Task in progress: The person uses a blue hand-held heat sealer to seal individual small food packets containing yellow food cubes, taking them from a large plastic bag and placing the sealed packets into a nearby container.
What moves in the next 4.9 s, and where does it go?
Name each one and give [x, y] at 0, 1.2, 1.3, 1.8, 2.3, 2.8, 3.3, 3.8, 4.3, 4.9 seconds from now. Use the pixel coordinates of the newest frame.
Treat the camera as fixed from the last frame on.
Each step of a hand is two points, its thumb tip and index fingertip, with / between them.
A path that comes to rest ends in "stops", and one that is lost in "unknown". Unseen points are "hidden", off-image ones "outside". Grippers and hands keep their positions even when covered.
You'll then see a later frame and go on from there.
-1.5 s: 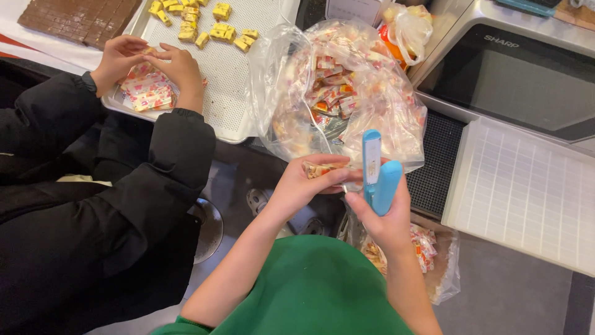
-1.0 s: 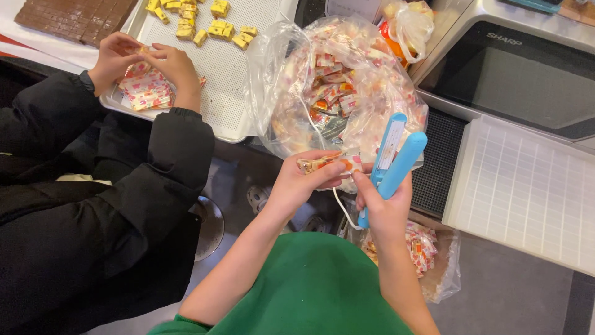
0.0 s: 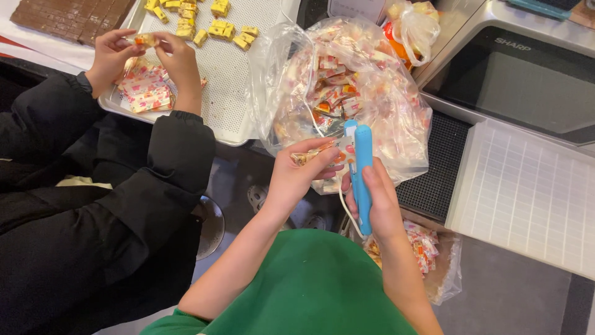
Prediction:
blue hand-held heat sealer: [362, 177] [359, 177] [360, 178] [378, 179] [378, 178] [379, 180] [388, 184] [360, 176] [382, 194] [380, 186]
small patterned food packet: [323, 154] [323, 167] [324, 167] [346, 167] [345, 164] [348, 167] [325, 149] [447, 219] hidden hidden
left hand: [340, 151]/[336, 139] [344, 164]/[340, 157] [345, 165]/[340, 158] [330, 167]/[326, 151] [322, 162]/[319, 139] [327, 165]/[328, 149] [315, 159]/[311, 149] [431, 241]/[434, 202] [339, 125]/[333, 121] [340, 111]/[323, 89]
right hand: [366, 168]/[349, 165] [362, 166]/[353, 164] [363, 167]/[353, 165] [383, 166]/[373, 163] [384, 165]/[373, 164] [385, 167]/[373, 165] [402, 173]/[374, 166] [368, 190]/[360, 187] [401, 175]/[362, 189] [391, 176]/[370, 170]

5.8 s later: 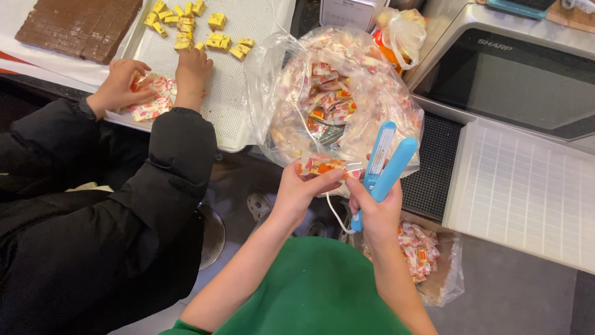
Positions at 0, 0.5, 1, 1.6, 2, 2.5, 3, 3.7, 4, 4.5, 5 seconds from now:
blue hand-held heat sealer: [383, 175] [373, 183] [363, 185] [359, 187] [358, 183] [365, 176] [333, 170] [327, 175] [349, 180] [360, 174] [360, 177]
small patterned food packet: [328, 168] [326, 158] [324, 160] [319, 161] [321, 162] [331, 158] [297, 160] [285, 164] [305, 163] [274, 149] [276, 149]
left hand: [345, 174]/[334, 163] [338, 158]/[327, 149] [339, 159]/[330, 149] [337, 160]/[328, 149] [336, 160]/[327, 149] [319, 148]/[329, 144] [274, 160]/[275, 141] [286, 172]/[277, 151] [304, 170]/[303, 155] [291, 156]/[280, 122] [292, 157]/[271, 108]
right hand: [348, 179]/[369, 158] [357, 183]/[359, 171] [365, 178]/[353, 173] [360, 178]/[354, 174] [359, 174]/[352, 168] [367, 167]/[360, 160] [331, 160]/[325, 155] [325, 164]/[321, 164] [351, 170]/[336, 167] [365, 164]/[345, 160] [367, 166]/[344, 163]

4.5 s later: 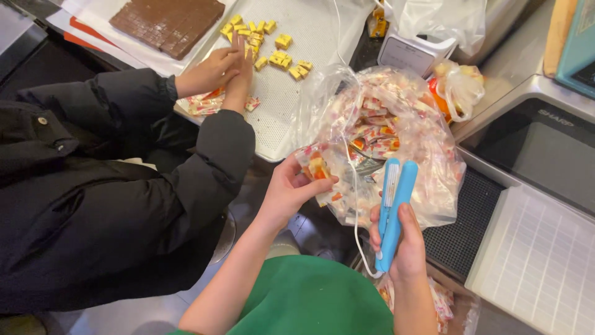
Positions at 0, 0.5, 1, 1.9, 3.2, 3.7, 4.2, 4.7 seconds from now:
blue hand-held heat sealer: [393, 214] [393, 217] [391, 224] [405, 238] [392, 213] [408, 223] [404, 233] [390, 239]
small patterned food packet: [319, 171] [321, 172] [339, 187] hidden hidden hidden hidden hidden
small patterned food packet: hidden hidden hidden [381, 144] [360, 202] [374, 193] [369, 205] [357, 213]
left hand: [334, 182]/[329, 148] [336, 183]/[325, 134] [352, 198]/[346, 158] [379, 142]/[375, 138] [375, 170]/[381, 152] [375, 193]/[374, 199] [373, 208]/[366, 215] [370, 219]/[360, 221]
right hand: [401, 205]/[380, 196] [402, 208]/[379, 199] [400, 215]/[379, 208] [415, 233]/[400, 229] [360, 217]/[381, 200] [385, 219]/[400, 202] [406, 233]/[392, 212] [396, 233]/[379, 221]

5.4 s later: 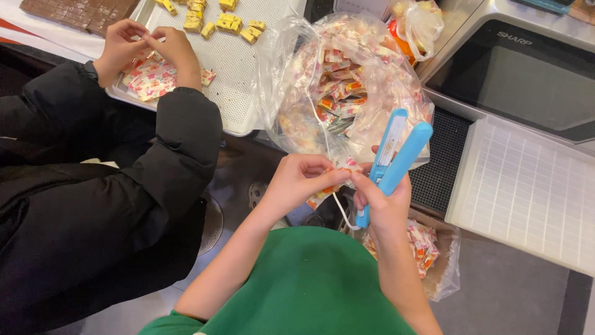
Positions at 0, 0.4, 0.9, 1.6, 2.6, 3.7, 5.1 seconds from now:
blue hand-held heat sealer: [390, 169] [386, 167] [357, 177] [362, 172] [379, 166] [377, 165] [379, 178]
small patterned food packet: [333, 183] [330, 181] [316, 178] [323, 161] [342, 151] [340, 146] [326, 138]
left hand: [344, 174]/[338, 180] [338, 171]/[336, 173] [332, 169]/[331, 169] [328, 165]/[326, 145] [324, 157]/[323, 136] [321, 151]/[320, 135] [336, 143]/[333, 132]
right hand: [352, 174]/[371, 150] [349, 172]/[367, 148] [361, 166]/[341, 162] [364, 159]/[348, 159] [385, 151]/[369, 151] [385, 149]/[367, 151] [393, 164]/[361, 162]

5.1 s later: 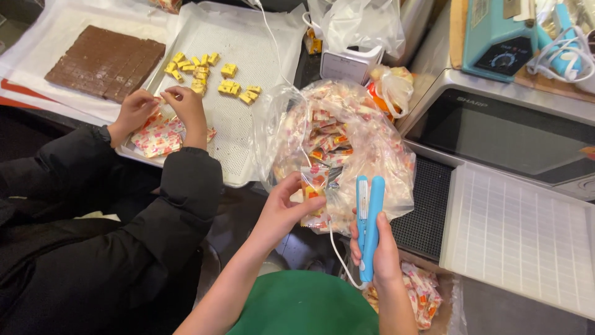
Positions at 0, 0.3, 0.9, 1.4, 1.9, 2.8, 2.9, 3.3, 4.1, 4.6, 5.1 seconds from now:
blue hand-held heat sealer: [369, 227] [364, 227] [359, 229] [365, 241] [371, 246] [381, 219] [382, 220] [387, 226] [361, 236] [382, 223] [366, 211]
small patterned food packet: [314, 195] [318, 197] [340, 213] hidden hidden hidden hidden hidden hidden hidden hidden
small patterned food packet: hidden hidden hidden hidden hidden [330, 221] [330, 223] [334, 228] [334, 239] [326, 213] [319, 215]
left hand: [323, 200]/[321, 189] [328, 204]/[324, 194] [344, 204]/[349, 207] [383, 203]/[388, 195] [336, 161]/[342, 152] [335, 228]/[337, 234] [334, 232]/[340, 229] [342, 242]/[341, 235] [341, 243]/[343, 245] [330, 214]/[330, 224] [322, 216]/[320, 223]
right hand: [381, 214]/[352, 212] [376, 213]/[349, 213] [372, 217]/[346, 218] [383, 223]/[348, 240] [383, 234]/[358, 229] [388, 220]/[366, 199] [387, 223]/[367, 202] [393, 228]/[370, 205] [367, 247]/[353, 227] [359, 229]/[365, 207] [330, 220]/[349, 194]

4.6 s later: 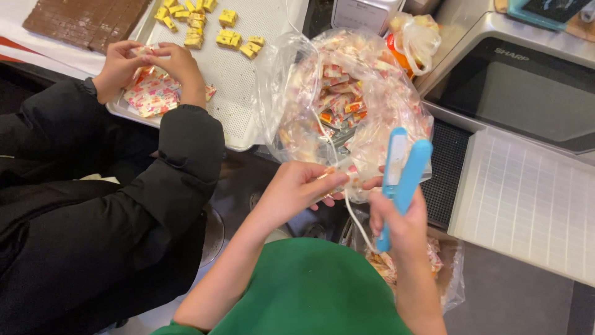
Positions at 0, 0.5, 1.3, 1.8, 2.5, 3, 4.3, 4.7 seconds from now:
blue hand-held heat sealer: [400, 189] [383, 176] [357, 189] [371, 187] [368, 180] [391, 186] [374, 207] [371, 213]
small patterned food packet: [339, 177] [332, 178] [329, 169] [338, 165] [339, 166] [358, 165] [337, 160] [326, 171]
left hand: [345, 178]/[343, 188] [336, 180]/[333, 187] [338, 174]/[333, 181] [339, 166]/[340, 151] [334, 160]/[333, 144] [338, 145]/[337, 126] [325, 169]/[323, 157] [334, 191]/[336, 148]
right hand: [375, 195]/[381, 171] [343, 184]/[365, 157] [358, 178]/[343, 176] [372, 173]/[357, 173] [371, 168]/[358, 166] [406, 167]/[376, 190] [387, 193]/[355, 192] [383, 197]/[355, 206]

